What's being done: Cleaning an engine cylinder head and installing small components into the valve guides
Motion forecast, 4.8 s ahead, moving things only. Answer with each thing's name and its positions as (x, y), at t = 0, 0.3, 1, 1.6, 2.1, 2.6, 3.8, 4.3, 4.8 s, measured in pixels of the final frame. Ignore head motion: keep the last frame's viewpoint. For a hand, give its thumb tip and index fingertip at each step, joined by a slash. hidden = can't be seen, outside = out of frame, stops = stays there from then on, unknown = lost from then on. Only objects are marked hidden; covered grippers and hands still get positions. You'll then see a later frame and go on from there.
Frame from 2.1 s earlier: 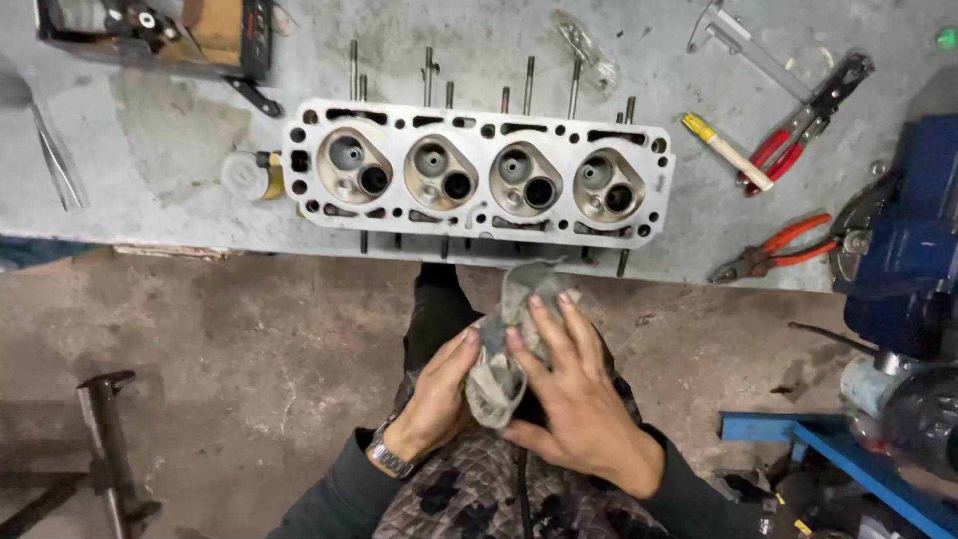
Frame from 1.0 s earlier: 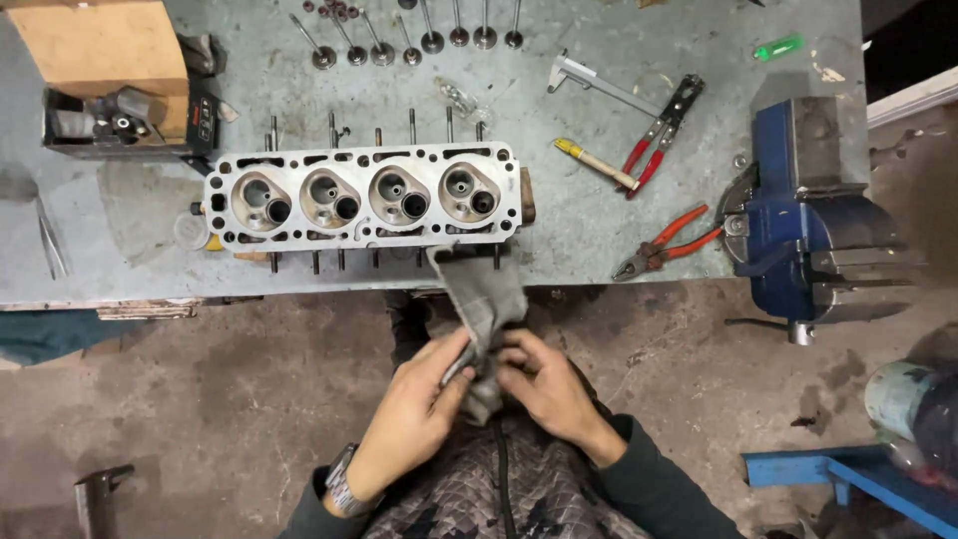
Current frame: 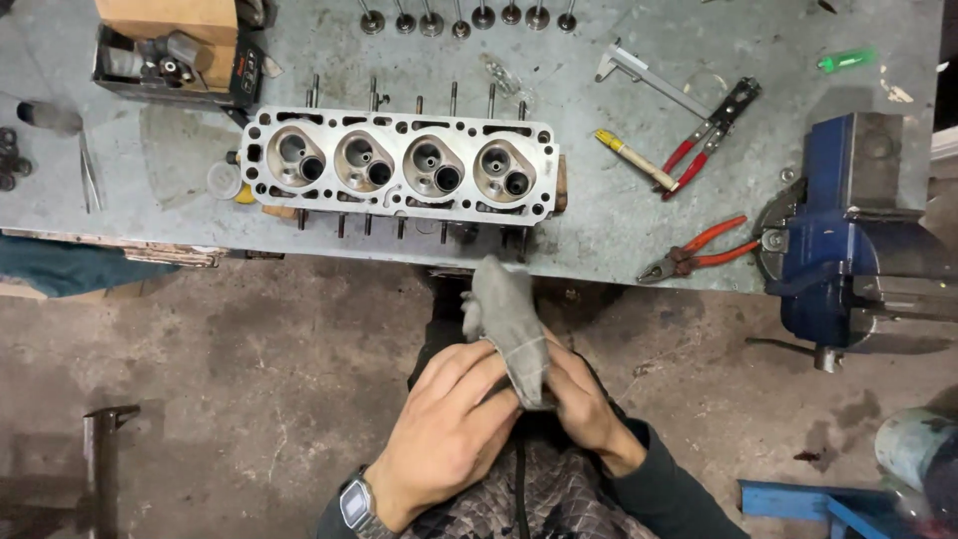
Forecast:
aluminium cylinder head: (398, 165) (398, 165) (398, 165) (398, 165) (398, 165) (398, 165) (385, 168) (378, 169) (379, 193)
grey cloth rag: (509, 326) (483, 340) (481, 384) (483, 358) (455, 356) (580, 314) (553, 209) (550, 183) (550, 207)
left hand: (523, 405)/(522, 391) (481, 396)/(538, 332) (457, 335)/(461, 366) (472, 381)/(476, 334) (537, 437)/(526, 321) (287, 254)/(294, 249) (242, 137)/(257, 178) (260, 150)/(273, 184) (248, 183)/(265, 199)
right hand: (536, 354)/(499, 331) (517, 372)/(479, 358) (506, 357)/(435, 359) (518, 386)/(466, 339) (530, 411)/(542, 319) (612, 251)/(626, 281) (521, 66)/(569, 146) (519, 71)/(549, 121) (512, 112)/(525, 168)

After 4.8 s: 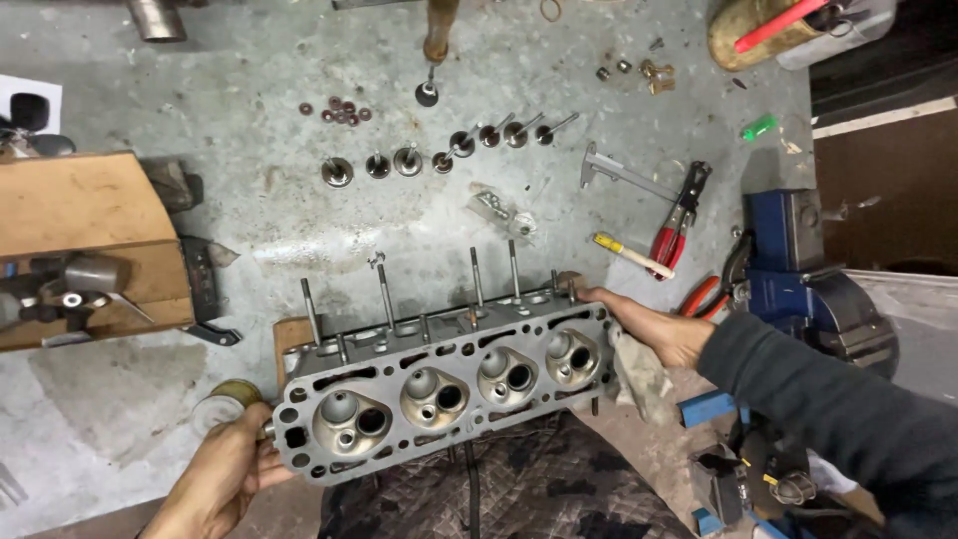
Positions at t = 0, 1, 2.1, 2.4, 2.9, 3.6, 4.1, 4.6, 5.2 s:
aluminium cylinder head: (449, 389) (473, 383) (433, 349) (439, 343) stops
grey cloth rag: (639, 374) (679, 371) (608, 331) (604, 331) (605, 329) (680, 346) (748, 494) (618, 497) (582, 403)
left hand: (271, 412)/(296, 421) (224, 417)/(220, 393) (241, 360)/(254, 362) (241, 357)/(253, 351) (251, 357)/(254, 351) (340, 445)/(311, 403) (582, 523)/(581, 469) outside/(572, 522) (602, 379)/(601, 352)
right hand: (579, 288)/(573, 311) (636, 434)/(637, 320) (558, 360)/(585, 279) (560, 357)/(581, 283) (551, 366)/(576, 287) (713, 322)/(719, 309) (774, 535)/(796, 481) (669, 501)/(674, 528) outside/(617, 531)

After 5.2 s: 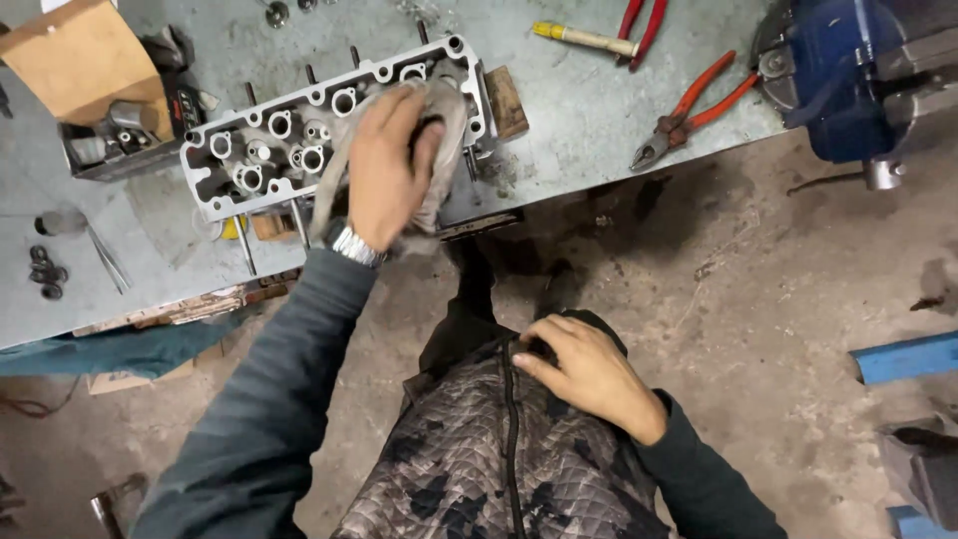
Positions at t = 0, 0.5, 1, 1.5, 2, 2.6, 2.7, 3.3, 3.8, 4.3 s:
grey cloth rag: (419, 157) (428, 172) (419, 154) (469, 336) (361, 303) (301, 266) (296, 267) (230, 270) (270, 225) (387, 172)
left hand: (433, 123)/(428, 91) (442, 116)/(439, 105) (422, 94)/(414, 103) (461, 359)/(463, 344) (379, 356)/(387, 347) (256, 241)/(262, 235) (230, 229)/(242, 227) (219, 250)/(226, 240) (225, 217)/(227, 207) (217, 131)/(202, 100)
right hand: (516, 359)/(525, 343) (552, 331)/(558, 318) (556, 313)/(558, 298) (493, 358)/(499, 346) (419, 370)/(423, 322) (314, 295)/(353, 279) (338, 284)/(349, 283) (230, 279)/(285, 313) (333, 236)/(372, 193) (392, 99)/(441, 101)

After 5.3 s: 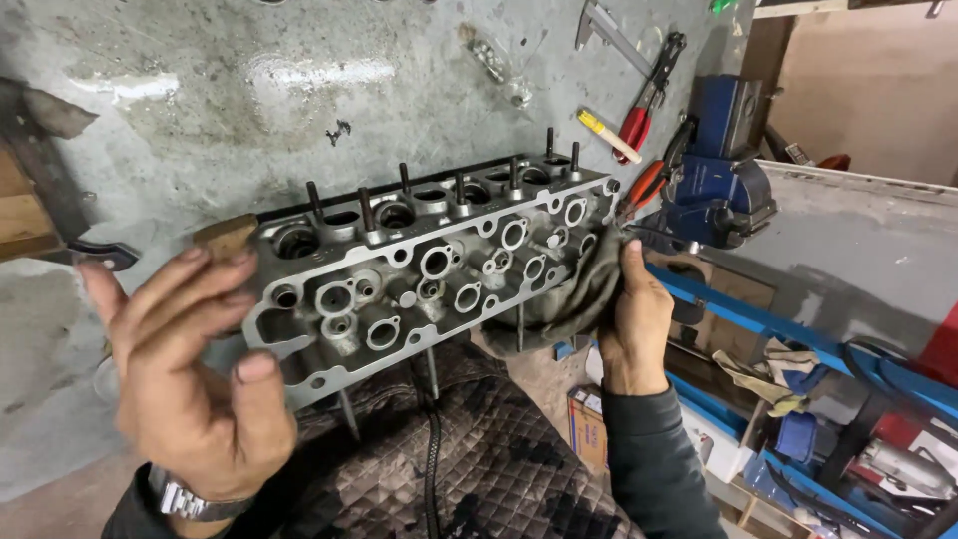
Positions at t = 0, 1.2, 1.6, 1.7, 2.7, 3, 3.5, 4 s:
aluminium cylinder head: (434, 273) (449, 258) (456, 261) (457, 260) (489, 260) stops
grey cloth rag: (576, 296) (561, 295) (559, 302) (554, 307) (705, 380) (641, 340) (685, 353) (686, 263)
left hand: (263, 352)/(237, 314) (274, 306)/(289, 260) (294, 316)/(298, 276) (305, 315)/(309, 275) (649, 374)/(630, 374) (669, 379)/(642, 349) (689, 382)/(664, 332) (647, 417)/(627, 419)
right hand: (632, 243)/(609, 253) (598, 241)/(617, 243) (588, 254)/(600, 258) (591, 258)/(600, 261) (810, 416)/(757, 410) (652, 423)/(621, 350) (701, 364)/(674, 298) (690, 248)/(687, 254)

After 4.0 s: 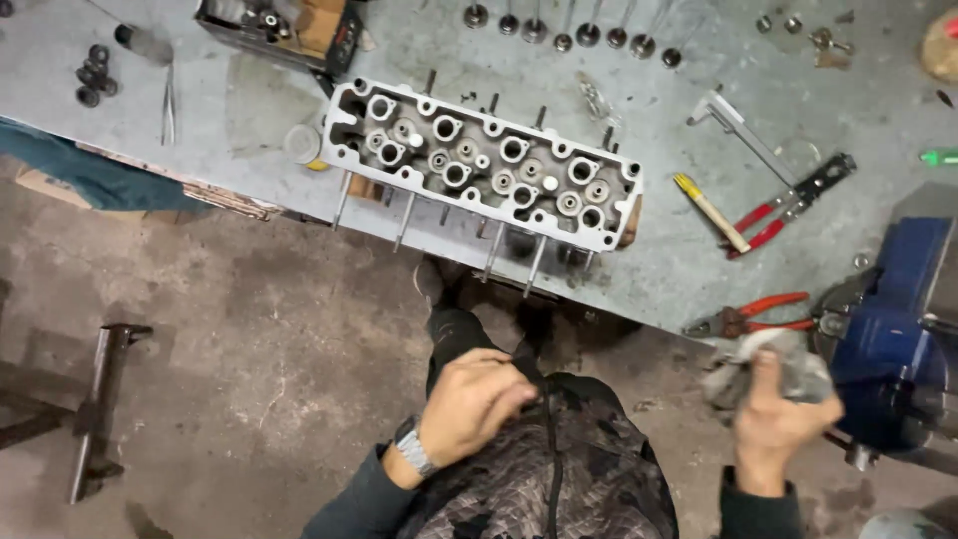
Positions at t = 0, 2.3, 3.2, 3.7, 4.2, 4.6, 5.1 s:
grey cloth rag: (763, 374) (485, 438) (449, 263) (448, 300) (509, 349) (506, 336) (505, 327)
left hand: (534, 389)/(521, 398) outside (339, 215)/(356, 202) (313, 147)/(316, 137) (360, 127)/(365, 119) (367, 128)/(366, 126) (369, 132)/(369, 137)
right hand: (771, 348)/(770, 366) (509, 452)/(518, 433) (430, 303)/(453, 284) (413, 331)/(422, 332) (512, 340)/(515, 344) (510, 325)/(513, 329) (509, 312)/(513, 317)

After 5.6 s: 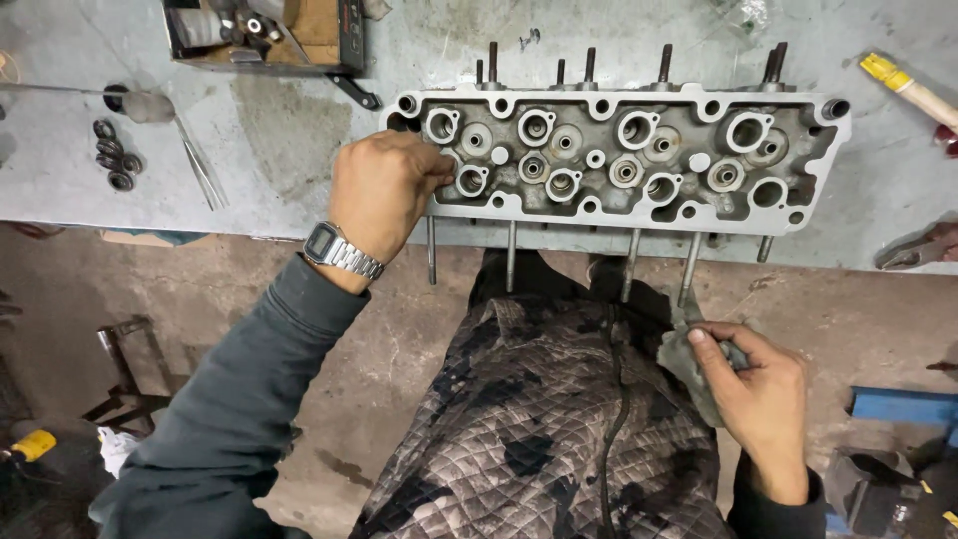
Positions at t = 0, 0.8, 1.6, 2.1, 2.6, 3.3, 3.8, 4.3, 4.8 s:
aluminium cylinder head: (614, 159) (619, 159) (621, 155) (588, 142) stops
grey cloth rag: (696, 359) (746, 281) (737, 259) (764, 301) (617, 440) (624, 437) (930, 205) stops
small brown valve stem seal: hidden hidden hidden hidden hidden hidden (525, 269) (546, 248) (536, 233)
left hand: (434, 176)/(446, 175) (429, 172)/(421, 181) (423, 180)/(425, 184) (424, 55)/(399, 55) outside unknown
right hand: (697, 337)/(698, 332) (728, 227)/(829, 155) (721, 226)/(813, 157) (788, 255)/(889, 215) (656, 414)/(656, 430) (657, 407)/(655, 421) (721, 283)/(765, 238) (553, 244)/(527, 246) (554, 241)/(538, 231)

